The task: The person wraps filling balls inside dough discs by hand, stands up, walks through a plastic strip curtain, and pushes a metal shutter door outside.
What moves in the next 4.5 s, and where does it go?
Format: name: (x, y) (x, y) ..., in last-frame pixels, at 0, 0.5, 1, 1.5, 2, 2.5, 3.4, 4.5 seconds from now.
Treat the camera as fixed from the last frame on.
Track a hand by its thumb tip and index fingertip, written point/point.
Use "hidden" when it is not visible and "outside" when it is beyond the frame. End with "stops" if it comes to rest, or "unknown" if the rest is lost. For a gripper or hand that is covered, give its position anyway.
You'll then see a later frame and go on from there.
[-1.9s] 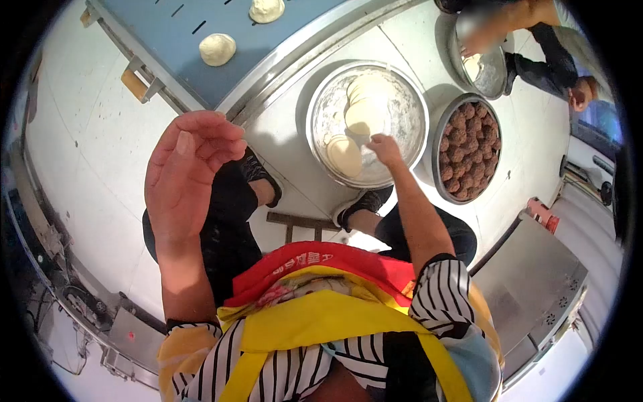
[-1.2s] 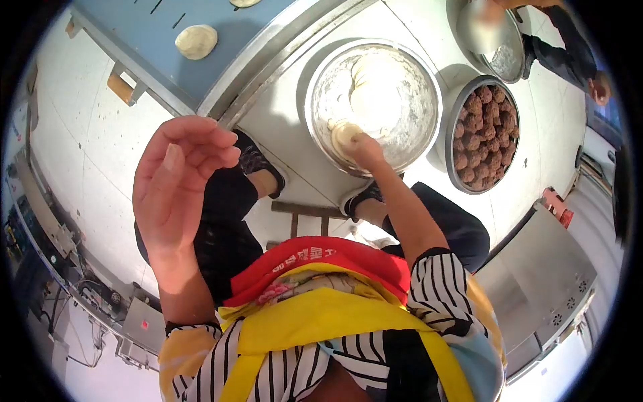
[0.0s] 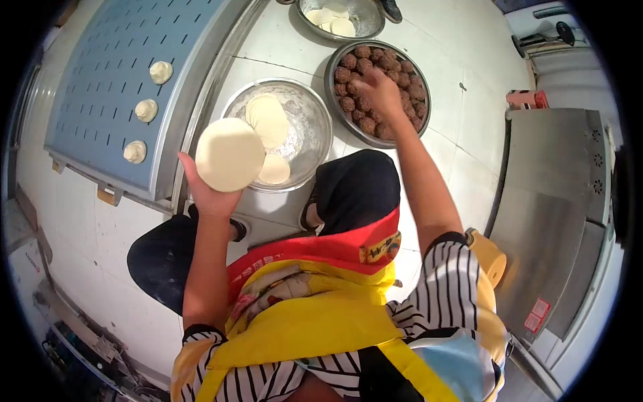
round dough disc / filled bun: (230, 154) (244, 143) (260, 140) (230, 187) (225, 221) (217, 218) (218, 223) (218, 214)
brown filling ball: hidden (376, 112) (363, 97) (224, 175) (214, 222) (215, 214) stops
left hand: (180, 154)/(221, 130) (206, 136)/(238, 122) (220, 134)/(252, 121) (199, 170)/(223, 146) (207, 228)/(214, 197) (214, 218)/(208, 190) (212, 214)/(209, 196) (216, 216)/(213, 194)
right hand: (356, 86)/(367, 77) (373, 118)/(380, 103) (364, 102)/(366, 89) (240, 188)/(221, 156) (229, 184)/(233, 185) (220, 191)/(225, 187) (218, 203)/(217, 199) (226, 211)/(225, 204)

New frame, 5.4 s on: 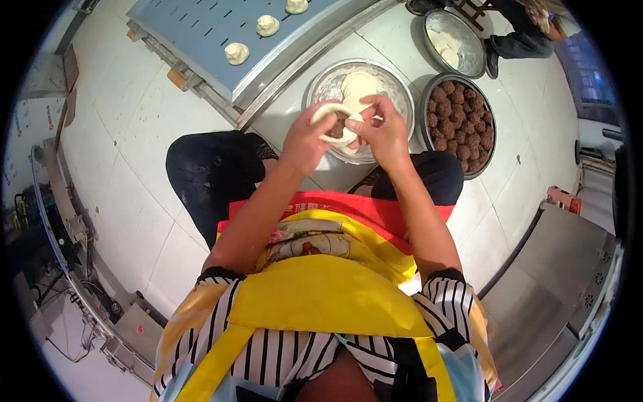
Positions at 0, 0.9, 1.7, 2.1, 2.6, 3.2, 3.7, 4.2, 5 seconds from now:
round dough disc / filled bun: (337, 125) (339, 137) (336, 134) (338, 131) (341, 134) (330, 133) (325, 140) stops
left hand: (333, 118)/(339, 104) (339, 132)/(343, 118) (336, 126)/(342, 112) (332, 122)/(335, 110) (332, 117)/(347, 112) (306, 94)/(339, 109) (318, 91)/(337, 117) (308, 97)/(337, 112) (310, 101)/(334, 116)
right hand: (352, 122)/(356, 119) (345, 138)/(348, 132) (347, 137)/(353, 132) (349, 132)/(353, 126) (353, 129)/(354, 122) (336, 134)/(336, 131) (328, 142)/(328, 138) (323, 139)/(329, 134) (321, 133)/(325, 121)

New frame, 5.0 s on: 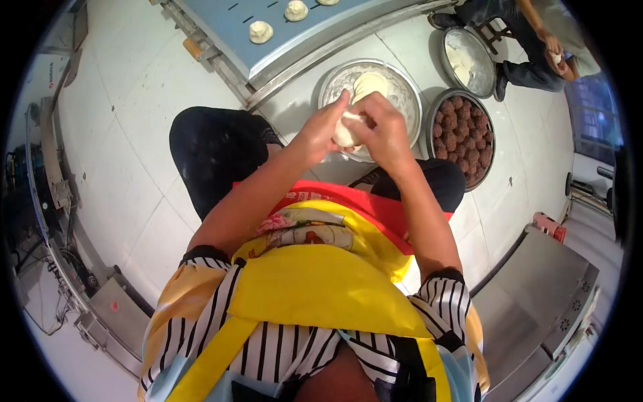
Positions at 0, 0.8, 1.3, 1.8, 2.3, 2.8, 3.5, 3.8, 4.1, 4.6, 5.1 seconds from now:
round dough disc / filled bun: (348, 130) (363, 138) (365, 132) (363, 133) (361, 137) (360, 138) (354, 134) (356, 133) (356, 133) (359, 135) (361, 131)
left hand: (342, 91)/(358, 109) (365, 87)/(386, 118) (352, 92)/(374, 107) (351, 89)/(372, 106) (349, 98)/(370, 109) (354, 96)/(369, 111) (344, 97)/(359, 108) (350, 93)/(360, 102) (347, 98)/(362, 108) (346, 96)/(363, 104) (353, 96)/(367, 103)
right hand: (349, 123)/(355, 112) (351, 131)/(352, 117) (347, 123)/(354, 105) (345, 130)/(352, 110) (344, 129)/(342, 116) (344, 128)/(341, 113) (339, 124)/(339, 114) (339, 123)/(337, 109) (339, 131)/(344, 109) (346, 130)/(341, 106) (346, 118)/(348, 105)

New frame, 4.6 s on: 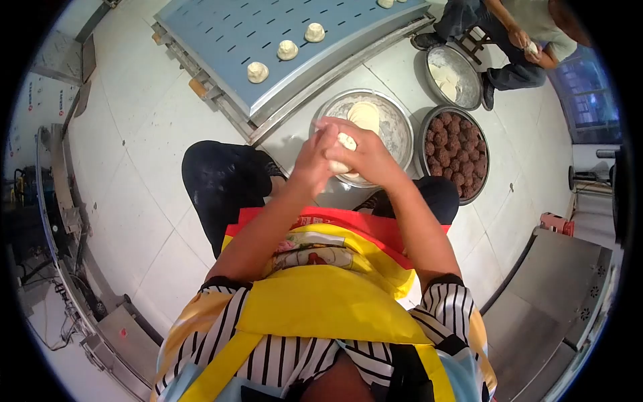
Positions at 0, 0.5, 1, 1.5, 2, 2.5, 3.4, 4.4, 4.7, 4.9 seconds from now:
round dough disc / filled bun: (342, 154) (344, 151) (339, 151) (335, 156) (336, 127) (339, 123) (360, 138) (352, 135) (346, 141) (347, 140)
left hand: (327, 122)/(346, 128) (333, 121)/(349, 126) (321, 118)/(344, 128) (311, 117)/(349, 142) (318, 120)/(342, 115) (342, 140)/(347, 116) (330, 108)/(365, 130) (329, 104)/(364, 127) (322, 100)/(360, 123) (321, 103)/(359, 120)
right hand: (327, 148)/(323, 130) (329, 140)/(331, 129) (324, 151)/(335, 116) (335, 143)/(350, 139) (352, 116)/(359, 113) (377, 101)/(373, 109) (338, 153)/(355, 119) (333, 147)/(346, 116) (331, 158)/(339, 121) (329, 153)/(345, 117)

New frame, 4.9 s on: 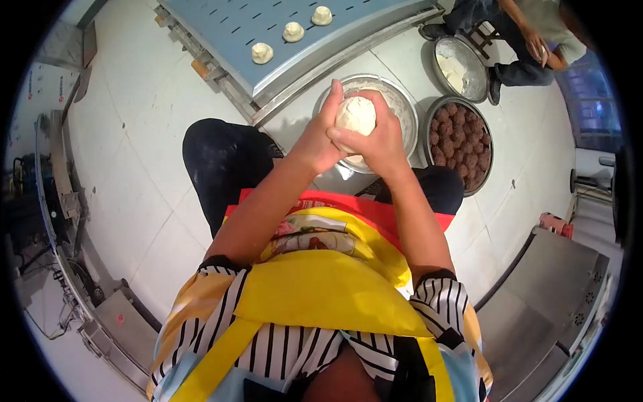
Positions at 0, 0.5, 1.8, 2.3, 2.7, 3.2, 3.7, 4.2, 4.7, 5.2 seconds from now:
round dough disc / filled bun: (355, 120) (353, 121) (337, 118) (332, 111) (350, 26) (354, 1) (348, 2) (347, 5) (347, 5) hidden
left hand: (329, 81)/(367, 100) (331, 85)/(362, 102) (310, 91)/(344, 98) (308, 75)/(335, 90) (266, 38)/(285, 45) (277, 31)/(288, 37) (285, 30)/(292, 34) (285, 37)/(290, 38) (281, 42)/(289, 39) (286, 50)/(293, 48)
right hand: (335, 132)/(353, 96) (332, 128)/(351, 97) (319, 130)/(330, 90) (334, 128)/(328, 89) (348, 33)/(354, 18) (352, 1)/outside (349, 5)/outside (351, 10)/(342, 1) (344, 9)/outside outside

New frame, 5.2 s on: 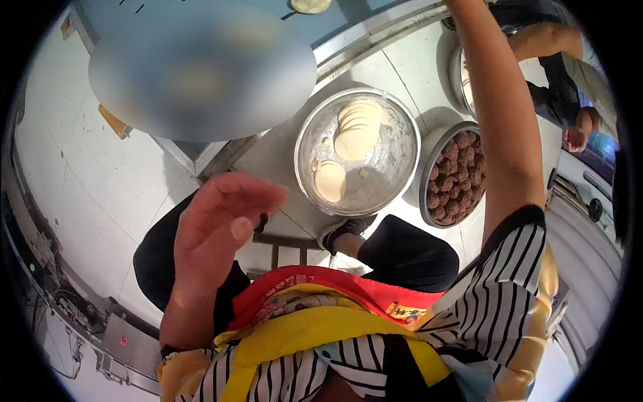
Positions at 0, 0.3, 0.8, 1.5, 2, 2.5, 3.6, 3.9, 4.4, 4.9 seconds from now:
round dough disc: (330, 181) (330, 181) (327, 183) (326, 183) (359, 193) (389, 259) (386, 211) (399, 247) (359, 299) (354, 311)
brown filling ball: hidden hidden hidden hidden hidden hidden (458, 197) (410, 256) (360, 301) (356, 302)
left hand: (246, 219)/(258, 184) (236, 229)/(257, 190) (247, 233)/(266, 197) (260, 230)/(274, 196) (291, 218)/(303, 195) (346, 224)/(387, 212) (367, 189)/(387, 187) (380, 218)/(416, 217) (362, 312)/(369, 278) (366, 317)/(364, 279)
right hand: outside (355, 146)/(357, 142) (329, 177)/(333, 164) (330, 172)/(332, 167) (372, 201)/(369, 189) (417, 263)/(416, 239) (452, 200)/(459, 192) (413, 269)/(431, 241) (394, 270)/(388, 262) (378, 287)/(381, 283)

